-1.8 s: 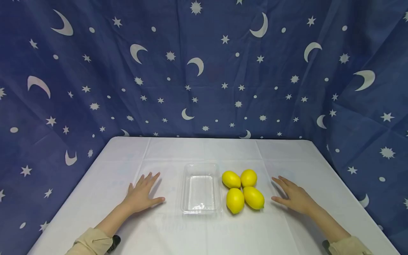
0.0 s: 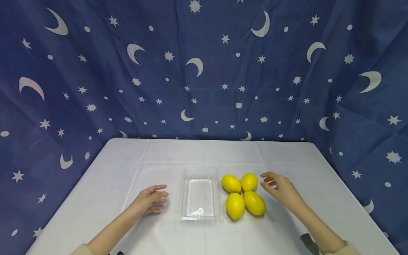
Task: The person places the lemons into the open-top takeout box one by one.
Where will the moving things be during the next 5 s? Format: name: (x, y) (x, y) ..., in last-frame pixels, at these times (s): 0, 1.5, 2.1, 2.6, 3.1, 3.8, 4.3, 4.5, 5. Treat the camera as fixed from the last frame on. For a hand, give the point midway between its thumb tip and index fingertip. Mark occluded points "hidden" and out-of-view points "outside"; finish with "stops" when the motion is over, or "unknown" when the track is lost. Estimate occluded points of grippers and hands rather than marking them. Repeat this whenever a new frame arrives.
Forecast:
yellow lemon: (254, 203) (254, 203) (254, 204) (255, 204) (255, 201) (256, 195) (250, 189) (247, 188) (231, 184)
left hand: (164, 190) (182, 198) stops
right hand: (260, 181) (250, 197) (250, 199) (251, 198) (252, 195) (255, 189) (248, 182) (246, 180) (230, 178)

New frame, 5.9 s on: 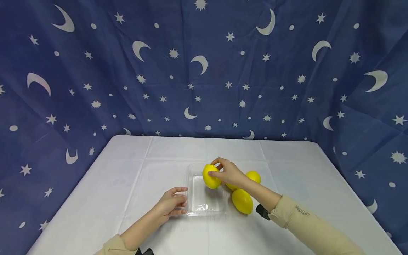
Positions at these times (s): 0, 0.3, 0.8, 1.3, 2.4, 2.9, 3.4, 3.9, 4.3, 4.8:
yellow lemon: (212, 176) (207, 175) (201, 178) (200, 179) stops
right hand: (210, 170) (204, 169) (198, 170) (197, 173) (199, 175) (200, 172) (204, 170) (209, 173) (216, 173) (227, 182)

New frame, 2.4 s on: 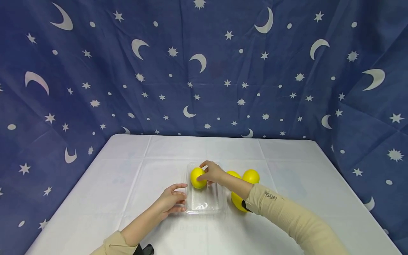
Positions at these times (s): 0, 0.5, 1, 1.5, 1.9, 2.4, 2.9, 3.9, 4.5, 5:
right hand: (198, 173) (199, 170) (203, 169) (208, 171) (215, 171) (226, 180) (236, 186) (235, 200) (234, 198) (234, 193)

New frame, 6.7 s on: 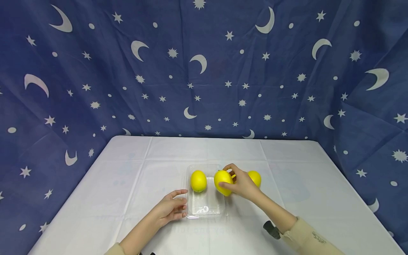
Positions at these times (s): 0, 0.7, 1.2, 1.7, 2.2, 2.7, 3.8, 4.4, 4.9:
yellow lemon: (224, 183) (216, 179) (213, 179) stops
right hand: (221, 178) (213, 175) (209, 174) (208, 173) (207, 176) (207, 177) (212, 172) (223, 167) (234, 162)

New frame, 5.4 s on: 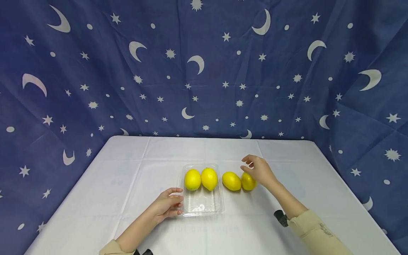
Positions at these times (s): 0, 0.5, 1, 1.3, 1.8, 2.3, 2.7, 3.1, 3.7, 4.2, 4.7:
yellow lemon: (249, 181) (249, 181) (249, 181) (248, 181) (250, 184) (252, 185) (252, 186) (254, 193) (238, 197) (227, 194) (215, 192)
right hand: (241, 164) (246, 171) (246, 178) (247, 181) (249, 183) (250, 186) (249, 187) (251, 193) (235, 196) (224, 194) (213, 191)

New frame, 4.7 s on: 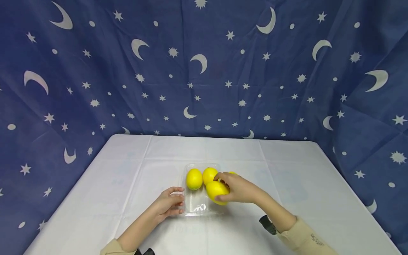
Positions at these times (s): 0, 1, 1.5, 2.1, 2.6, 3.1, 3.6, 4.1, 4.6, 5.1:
yellow lemon: (218, 193) (206, 193) (199, 195) (197, 201) stops
right hand: (215, 191) (203, 190) (198, 193) (195, 198) (197, 201) (197, 199) (200, 198) (205, 195) (212, 191) (222, 184)

